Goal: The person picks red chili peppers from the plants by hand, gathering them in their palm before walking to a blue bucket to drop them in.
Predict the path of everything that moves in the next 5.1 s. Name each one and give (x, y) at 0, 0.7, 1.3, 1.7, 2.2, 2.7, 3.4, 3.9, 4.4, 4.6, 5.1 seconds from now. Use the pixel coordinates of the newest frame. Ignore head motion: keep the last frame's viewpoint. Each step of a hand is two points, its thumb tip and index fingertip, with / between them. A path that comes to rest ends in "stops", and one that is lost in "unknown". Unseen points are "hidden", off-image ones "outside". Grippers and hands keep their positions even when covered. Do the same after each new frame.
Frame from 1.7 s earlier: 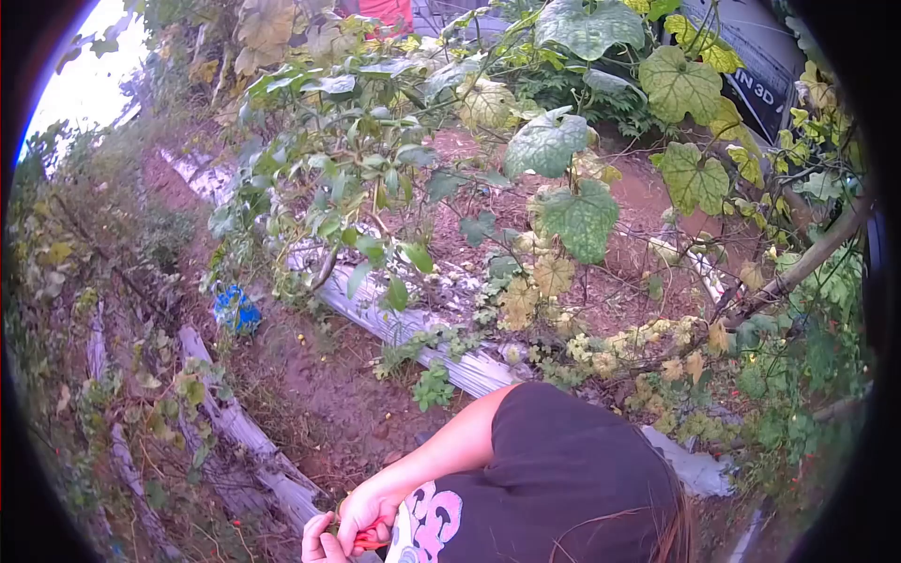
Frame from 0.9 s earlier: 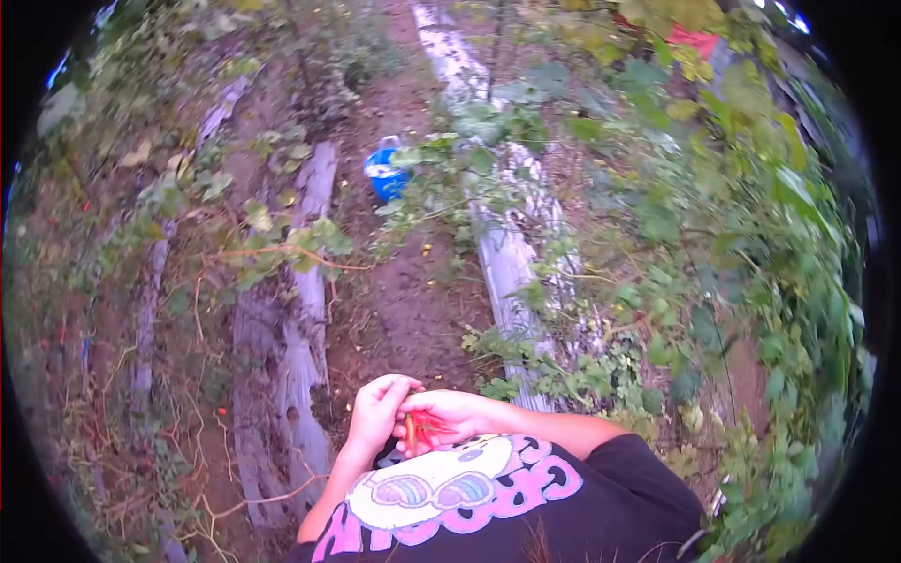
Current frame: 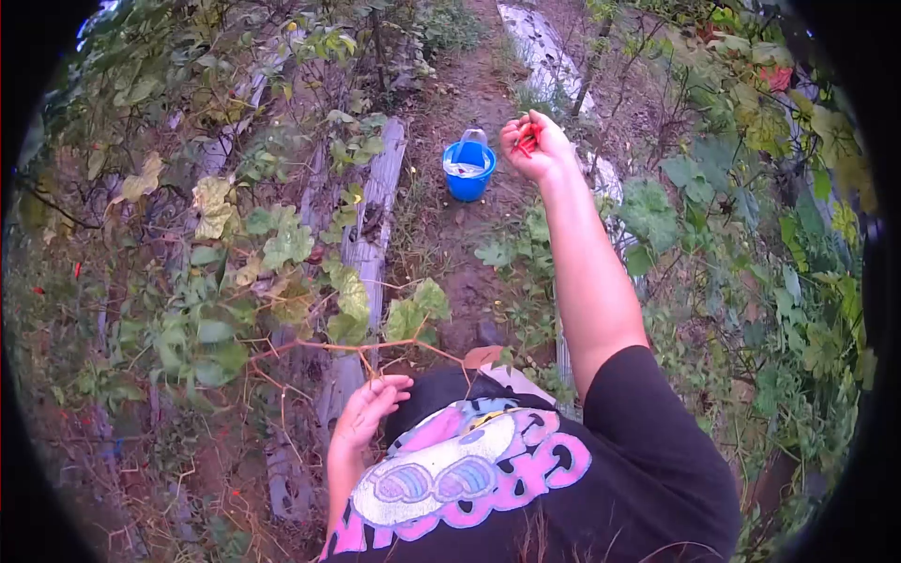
handful of red chili peppers: (527, 137) (484, 118) (468, 142) (468, 142) hidden hidden hidden hidden hidden hidden hidden
left hand: (394, 387)/(406, 383) (378, 231)/(387, 254) (369, 277)/(380, 262) (366, 310)/(379, 289) (374, 395)/(381, 367) (484, 555)/(479, 551) (581, 532)/(580, 530) (556, 484)/(555, 478) unknown
right hand: (532, 111)/(527, 120) (482, 104)/(482, 110) (491, 107)/(494, 108) (498, 104)/(498, 111) (470, 219)/(466, 219) (483, 260)/(458, 289) outside outside unknown

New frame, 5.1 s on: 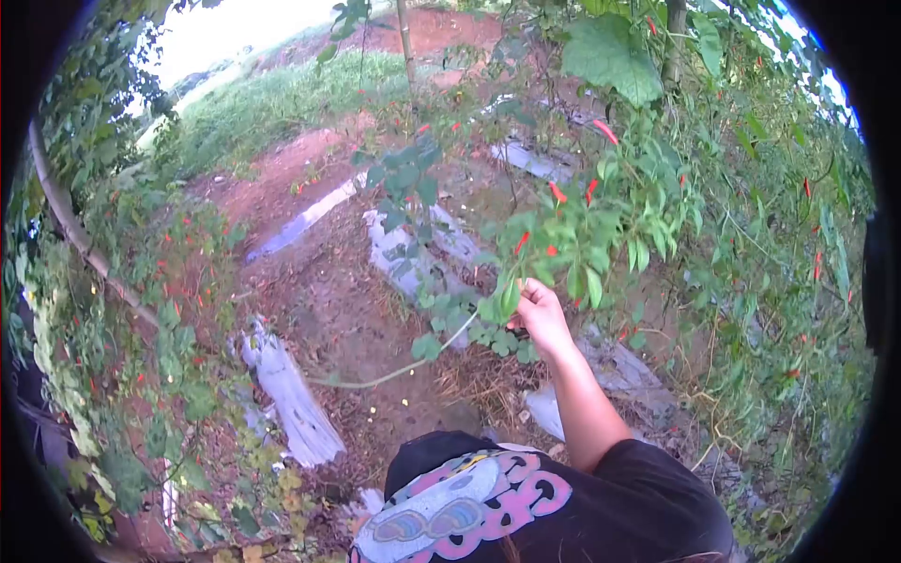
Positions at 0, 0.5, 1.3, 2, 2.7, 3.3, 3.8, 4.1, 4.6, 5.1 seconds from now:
left hand: (370, 494)/(374, 495) (323, 440)/(321, 438) (308, 304)/(314, 301) (288, 301)/(293, 296) (310, 306)/(314, 300) (278, 331)/(282, 327) (280, 341)/(283, 336) (277, 346)/(282, 340) (276, 346)/(281, 341) (538, 255)/(550, 241)
right hand: (510, 298)/(506, 294) (549, 267)/(546, 264) (531, 390)/(531, 388) (617, 151)/(627, 148) (712, 291)/(713, 293) (712, 286)/(716, 287) (747, 287)/(751, 299) (767, 296)/(767, 305) (703, 250)/(705, 243) (669, 286)/(672, 288)

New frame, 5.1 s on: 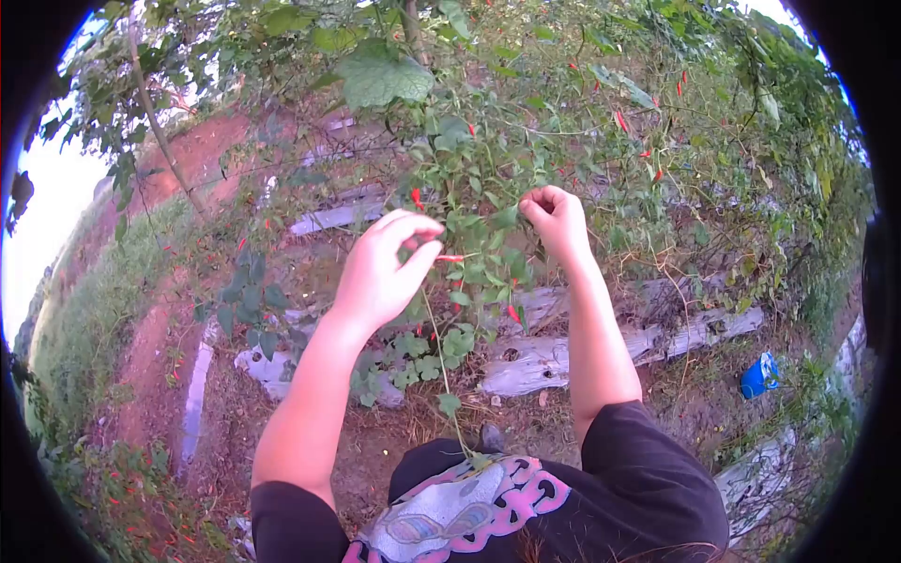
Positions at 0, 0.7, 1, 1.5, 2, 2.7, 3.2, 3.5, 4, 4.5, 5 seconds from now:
red chili pepper: hidden hidden hidden (648, 189) hidden hidden hidden (685, 315) hidden hidden hidden
red chili pepper: (621, 121) (621, 121) (621, 121) (621, 121) (621, 121) (621, 121) (621, 121) (621, 121) (621, 121) (647, 135) (648, 172)
left hand: (433, 251)/(433, 236) (532, 190)/(529, 188) (538, 183)/(534, 183) (575, 135)/(585, 116) (642, 185)/(638, 189) (634, 258)/(621, 259) (638, 243)/(629, 252) (636, 202)/(632, 216) (633, 151)/(618, 140) (637, 154)/(635, 148) (634, 193)/(637, 194)
right hand: (525, 205)/(527, 205) (549, 192)/(551, 191) (559, 198)/(560, 198) (652, 186)/(646, 182) (638, 205)/(633, 204) (635, 272)/(636, 272) (652, 288)/(650, 293) (687, 294)/(678, 289) (685, 172)/(682, 173) (664, 150)/(661, 153) (684, 170)/(680, 170)

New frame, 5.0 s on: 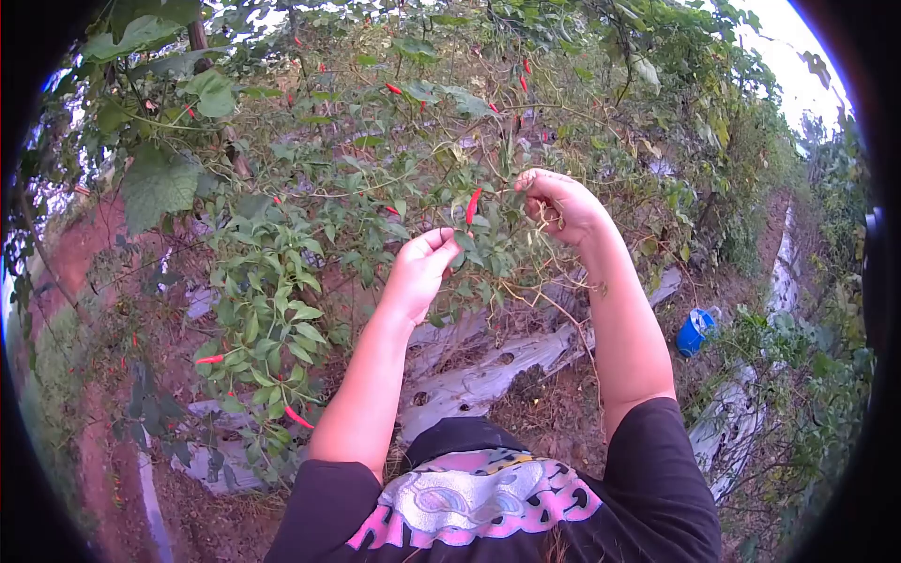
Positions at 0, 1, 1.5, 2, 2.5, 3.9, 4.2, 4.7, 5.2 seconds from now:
red chili pepper: (473, 205) (509, 275) (533, 334) hidden hidden hidden hidden hidden hidden
left hand: (456, 239)/(464, 237) (482, 290)/(484, 285) (497, 321)/(499, 314) (487, 328)/(487, 320) (481, 341)/(481, 332) (445, 327)/(429, 309) (458, 335)/(451, 322) (451, 388)/(452, 379) (409, 379)/(408, 375)
right hand: (528, 184)/(521, 186) (572, 236)/(568, 229) (536, 318)/(532, 325) (515, 349)/(509, 345) (513, 352)/(510, 355) (615, 310)/(611, 312) (619, 341)/(618, 347) (627, 373)/(624, 371) (642, 372)/(637, 365)

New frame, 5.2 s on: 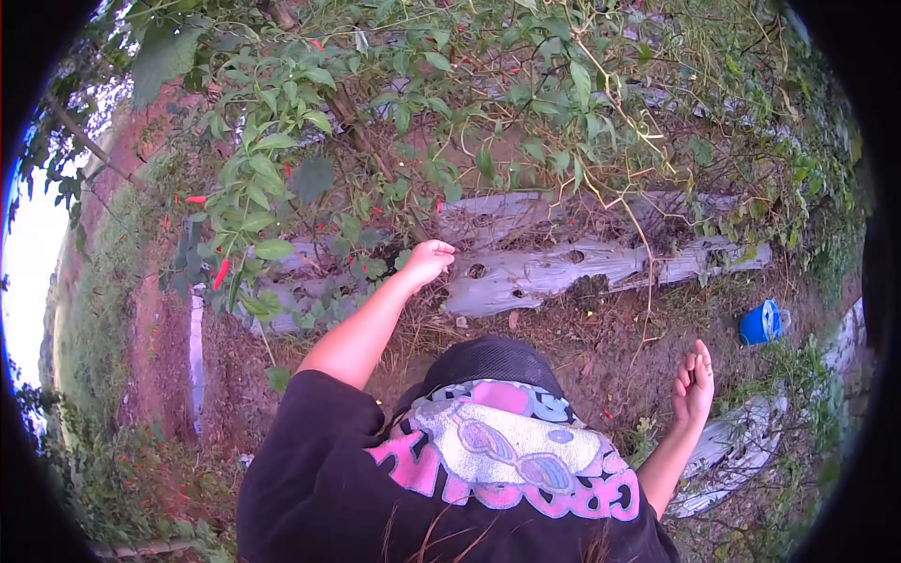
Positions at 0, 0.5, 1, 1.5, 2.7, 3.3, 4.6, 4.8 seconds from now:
left hand: (451, 256)/(453, 250) (438, 200)/(439, 188) (431, 205)/(437, 205) (433, 206)/(438, 202) (442, 184)/(445, 192) (437, 207)/(440, 204) (424, 332)/(413, 344) (440, 313)/(430, 323)
right hand: (702, 356)/(700, 345) (628, 414)/(622, 417) (611, 418)/(605, 420) (611, 409)/(605, 411) (610, 411)/(603, 415) (602, 413)/(596, 416) (500, 186)/(502, 186) (506, 188)/(506, 191)

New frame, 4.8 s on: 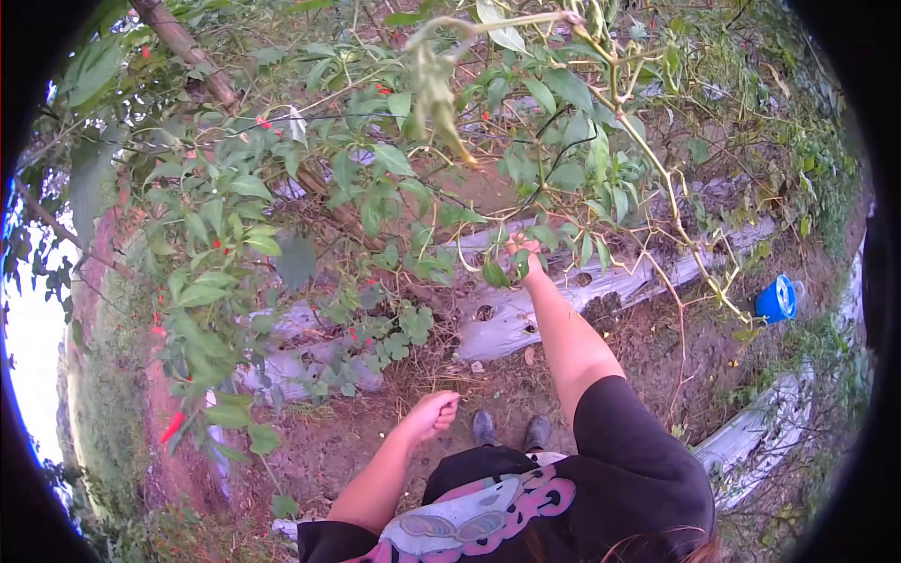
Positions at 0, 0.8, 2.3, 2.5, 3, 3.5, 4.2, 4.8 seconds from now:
left hand: (455, 393)/(446, 406) (551, 352)/(548, 358) (496, 394)/(498, 390) (504, 389)/(507, 384) (505, 393)/(507, 388) (512, 390)/(513, 385) (393, 431)/(379, 432) (223, 426)/(264, 395)
right hand: (503, 238)/(504, 240) (544, 350)/(538, 354) (580, 256)/(574, 262) (608, 249)/(601, 254) (614, 208)/(608, 211) (629, 242)/(625, 246) (497, 340)/(499, 350) (347, 449)/(356, 452)

